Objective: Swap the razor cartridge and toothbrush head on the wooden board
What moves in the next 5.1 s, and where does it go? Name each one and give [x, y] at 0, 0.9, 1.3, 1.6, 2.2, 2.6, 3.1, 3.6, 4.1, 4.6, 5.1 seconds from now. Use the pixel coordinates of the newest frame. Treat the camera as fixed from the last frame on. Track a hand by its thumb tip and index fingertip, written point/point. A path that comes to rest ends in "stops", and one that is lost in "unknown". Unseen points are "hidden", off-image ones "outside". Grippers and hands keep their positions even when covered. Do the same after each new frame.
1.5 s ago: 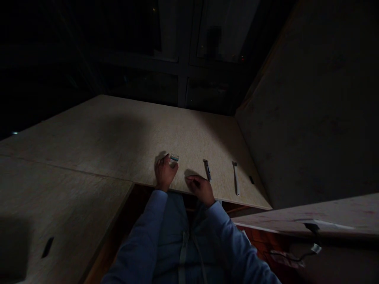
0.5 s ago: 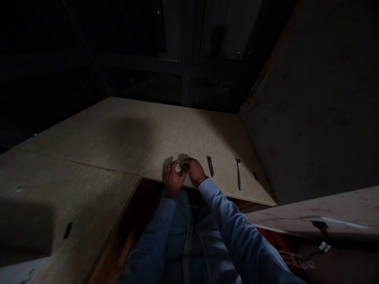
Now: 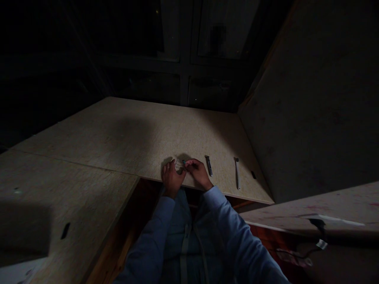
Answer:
razor cartridge with green strip: [185, 164] [254, 186] [262, 188] [262, 188] [262, 189] [256, 187] [240, 180] [229, 169] [222, 175] [222, 187] [233, 173]
clear plastic cartridge case: [178, 166] [239, 172] hidden hidden hidden [251, 174] stops
black and silver razor handle: [208, 165] [208, 165] [208, 165] [208, 165] [208, 165] [208, 165] [208, 164] [200, 166] [202, 173] [202, 183] [203, 185]
left hand: [182, 169]/[175, 160] [247, 174]/[239, 165] [255, 177]/[245, 169] [252, 178]/[251, 168] [257, 177]/[255, 168] [239, 178]/[239, 168] [212, 167]/[206, 161] [203, 170]/[203, 166] [219, 174]/[217, 172] [226, 185]/[215, 189] [199, 171]/[216, 179]
right hand: [185, 164]/[184, 166] [257, 187]/[254, 190] [264, 190]/[260, 192] [266, 190]/[262, 192] [265, 191]/[262, 192] [260, 189]/[255, 191] [242, 181]/[241, 182] [231, 171]/[231, 168] [223, 178]/[221, 174] [219, 200]/[224, 177] [230, 179]/[232, 169]

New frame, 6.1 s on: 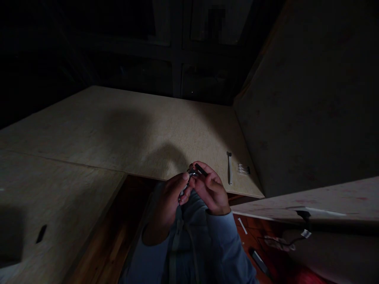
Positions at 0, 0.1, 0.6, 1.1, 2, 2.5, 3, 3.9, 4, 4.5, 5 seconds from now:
razor cartridge with green strip: [201, 170] [200, 170] [198, 172] [199, 172] [201, 173] [200, 173] [201, 173] [202, 170] [202, 170] [204, 168] [215, 163]
black and silver razor handle: [188, 181] [188, 181] [192, 179] [192, 178] [195, 178] [195, 178] [196, 178] [195, 174] [195, 174] [197, 173] [209, 172]
left hand: [189, 174]/[191, 188] [189, 174]/[192, 188] [191, 179]/[192, 196] [190, 178]/[192, 193] [193, 178]/[189, 195] [195, 178]/[189, 194] [198, 179]/[191, 194] [195, 172]/[196, 185] [195, 172]/[195, 186] [197, 170]/[196, 186] [214, 174]/[214, 176]
right hand: [207, 177]/[195, 164] [206, 177]/[194, 164] [206, 177]/[190, 167] [205, 180]/[193, 167] [206, 180]/[194, 167] [205, 182]/[196, 169] [206, 183]/[198, 171] [204, 175]/[199, 165] [205, 174]/[199, 166] [208, 171]/[201, 164] [220, 164]/[213, 160]

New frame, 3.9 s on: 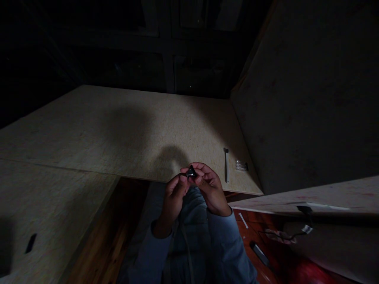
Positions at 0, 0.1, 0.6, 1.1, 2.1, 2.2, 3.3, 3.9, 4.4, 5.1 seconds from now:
razor cartridge with green strip: [193, 171] [193, 171] [196, 169] [209, 163] [219, 149] stops
black and silver razor handle: [186, 176] [186, 176] [189, 174] [203, 172] [218, 156] [218, 156] [219, 162] stops
left hand: [185, 175]/[189, 188] [185, 175]/[188, 188] [188, 172]/[189, 188] [207, 175]/[208, 176] [219, 156]/[219, 156] [220, 157]/[219, 155] [186, 157]/[189, 154] [172, 157]/[175, 155] stops
right hand: [195, 177]/[190, 166] [195, 177]/[191, 167] [198, 173]/[193, 165] [214, 164]/[207, 159] [234, 173]/[234, 171] [231, 175]/[231, 172] [198, 176]/[196, 172] [186, 172]/[184, 172] stops

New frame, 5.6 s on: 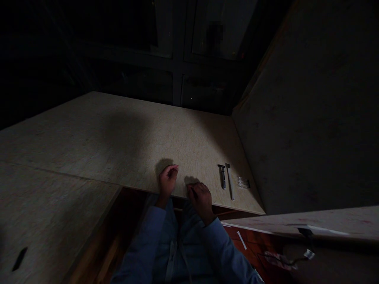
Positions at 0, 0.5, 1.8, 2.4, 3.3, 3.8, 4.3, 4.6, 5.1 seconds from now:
dark razor cartridge: [249, 184] [249, 184] hidden hidden hidden [251, 181] [227, 186] [228, 193] [223, 190]
left hand: [176, 169]/[178, 167] [177, 169]/[177, 166] [175, 169]/[176, 166] [176, 170]/[176, 166] [176, 169]/[176, 166] [175, 169]/[174, 166] [219, 187]/[222, 177] [224, 193]/[229, 189] [218, 192]/[223, 188]
right hand: [190, 187]/[187, 188] [189, 188]/[187, 188] [253, 187]/[246, 176] [252, 187]/[244, 176] [247, 188]/[247, 180] [255, 182]/[248, 178] [233, 188]/[226, 181] [233, 195]/[227, 187] [232, 194]/[230, 189]

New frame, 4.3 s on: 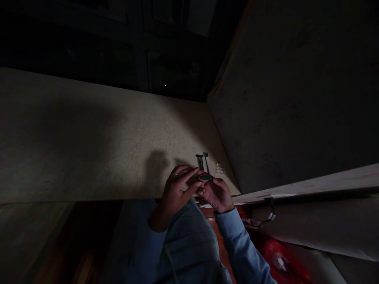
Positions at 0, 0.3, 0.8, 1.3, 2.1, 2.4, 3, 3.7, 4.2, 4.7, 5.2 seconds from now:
clear plastic cartridge case: [220, 168] [220, 168] [220, 168] [220, 168] [220, 168] [220, 168] [220, 168] [220, 168] [217, 170] [215, 171] [213, 172]
dark razor cartridge: [205, 178] [207, 186] [202, 183] [200, 182] [197, 187] [206, 181] [214, 174] [221, 170] [219, 171] [216, 172] [213, 173]
left hand: [197, 182]/[199, 171] [203, 187]/[207, 181] [197, 186]/[201, 181] [198, 185]/[199, 179] [196, 187]/[197, 186] [186, 182]/[189, 183] [175, 184]/[178, 181] [175, 185]/[178, 182] stops
right hand: [212, 179]/[204, 173] [211, 186]/[205, 179] [211, 186]/[209, 180] [198, 189]/[201, 180] [194, 193]/[195, 182] [203, 183]/[207, 177] [221, 166]/[228, 168] [217, 171]/[224, 168] [219, 169]/[218, 168] [219, 170]/[219, 168] [212, 176]/[217, 171]

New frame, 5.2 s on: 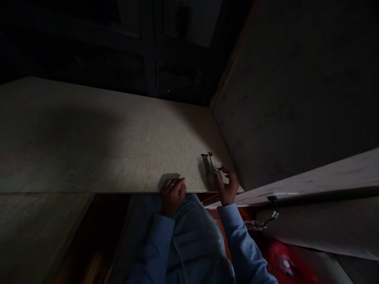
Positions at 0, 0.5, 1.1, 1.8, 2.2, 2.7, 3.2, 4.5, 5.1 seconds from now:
razor cartridge with green strip: [204, 155] [204, 155] [204, 155] [204, 155] [204, 155] [204, 155] [204, 155] [138, 156] [138, 153]
clear plastic cartridge case: [217, 170] [170, 164] [134, 162] [127, 158] stops
black and silver razor handle: [207, 166] [207, 166] [207, 166] [207, 166] [207, 166] [207, 166] [206, 164] [133, 168] [132, 166]
gray toothbrush: [213, 165] [213, 165] [213, 165] [213, 165] [213, 165] [213, 165] [212, 166] [142, 170] [143, 168]
dark razor cartridge: [218, 170] [174, 162] [137, 162] [128, 158] stops
left hand: [183, 182]/[186, 180] [172, 181]/[176, 179] [122, 183]/[127, 180] [125, 183]/[132, 180] [132, 183]/[135, 181] [178, 170]/[181, 168] [209, 167]/[205, 167] [133, 169]/[135, 170] [133, 167]/[133, 168]
right hand: [217, 172]/[221, 168] [172, 169]/[173, 165] [131, 164]/[137, 156] [126, 164]/[131, 156] [155, 172]/[153, 171] [216, 163]/[215, 161] [212, 167]/[212, 166] [148, 167]/[147, 173] [142, 170]/[145, 172]

